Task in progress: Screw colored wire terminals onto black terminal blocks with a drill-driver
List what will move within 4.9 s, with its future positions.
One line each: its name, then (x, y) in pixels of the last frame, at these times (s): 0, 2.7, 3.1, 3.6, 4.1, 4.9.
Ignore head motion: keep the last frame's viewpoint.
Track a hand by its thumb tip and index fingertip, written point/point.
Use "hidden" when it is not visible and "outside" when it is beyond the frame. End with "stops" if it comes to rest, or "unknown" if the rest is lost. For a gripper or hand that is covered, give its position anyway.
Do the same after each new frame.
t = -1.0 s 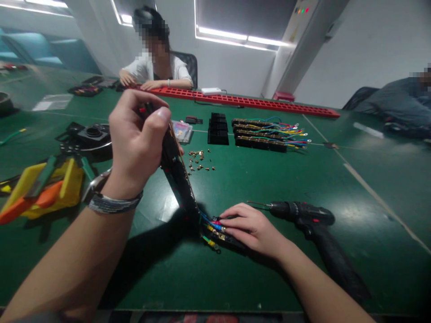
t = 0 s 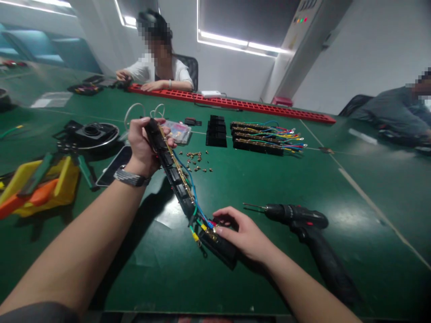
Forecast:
long black strip with colored wires: (171, 168) (169, 173) (168, 171) (172, 172) (163, 184) (150, 229)
small black terminal block: (222, 244) (215, 248) (214, 245) (213, 245) (209, 244) (228, 233)
left hand: (148, 118)/(159, 119) (164, 117)/(162, 111) (157, 108)/(162, 115) (163, 110)/(165, 116) (176, 126)/(175, 120) (92, 259)/(142, 196)
right hand: (215, 230)/(213, 218) (229, 303)/(229, 299) (220, 249)/(212, 239) (218, 250)/(212, 237) (218, 250)/(209, 239) (228, 232)/(221, 225)

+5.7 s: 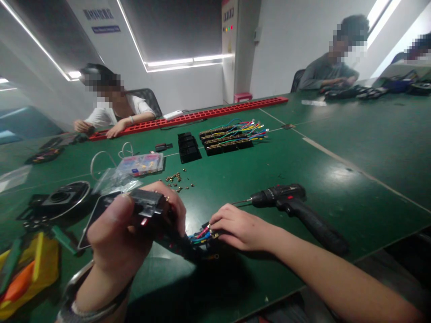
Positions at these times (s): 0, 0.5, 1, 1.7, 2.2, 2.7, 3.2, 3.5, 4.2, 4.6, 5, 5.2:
long black strip with colored wires: (168, 229) (152, 228) (156, 224) (162, 235) (169, 252) (166, 252) (159, 256) (160, 256) (148, 261) (145, 263) (132, 259) (133, 257)
small black terminal block: (215, 238) (214, 238) (214, 238) (216, 235) (222, 230) stops
black cordless drill-driver: (292, 202) (292, 202) (292, 202) (292, 202) (292, 202) (290, 205) (290, 203) (295, 205) (338, 173) (341, 218) (314, 238) (303, 236)
left hand: (139, 195)/(180, 216) (97, 204)/(160, 211) (116, 209)/(172, 219) (146, 209)/(183, 215) (158, 233)/(188, 232) (152, 236)/(187, 231) (145, 234)/(182, 227) (150, 227)/(179, 226) (136, 233)/(169, 228) (139, 224)/(170, 226) (128, 215)/(162, 228) (127, 214)/(157, 231)
right hand: (221, 237)/(211, 232) (221, 237)/(211, 233) (219, 238)/(211, 235) (228, 232)/(218, 221) (273, 186)/(277, 173) (268, 187)/(270, 184) (278, 181)/(282, 175) (295, 213)/(299, 201) (324, 187)/(316, 177) (327, 232)/(301, 208) (307, 276)/(281, 257) (293, 272)/(272, 257)

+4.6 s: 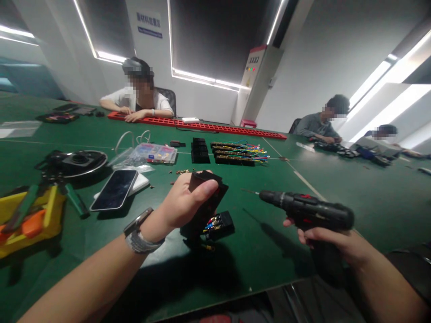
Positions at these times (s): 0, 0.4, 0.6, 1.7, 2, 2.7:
long black strip with colored wires: (202, 211) (194, 207) (194, 206) (189, 210) stops
black cordless drill-driver: (318, 224) (290, 229) (277, 227) (269, 228) (266, 226) (221, 206)
left hand: (215, 182)/(213, 196) (213, 175)/(209, 195) (212, 174)/(206, 197) (215, 179)/(199, 198) (216, 180)/(200, 200) (217, 185)/(203, 201)
right hand: (308, 231)/(291, 215) (295, 249)/(276, 241) (286, 245)/(271, 239) (284, 248)/(269, 242) (284, 246)/(266, 238) (252, 225)/(248, 226)

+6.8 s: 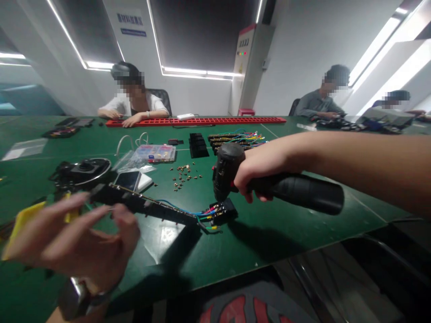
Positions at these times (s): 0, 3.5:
long black strip with colored wires: (148, 207) (128, 258)
black cordless drill-driver: (246, 175) (253, 181)
left hand: (157, 218)/(156, 215) (222, 216)/(219, 205)
right hand: (239, 196)/(241, 194) (246, 203)/(245, 199)

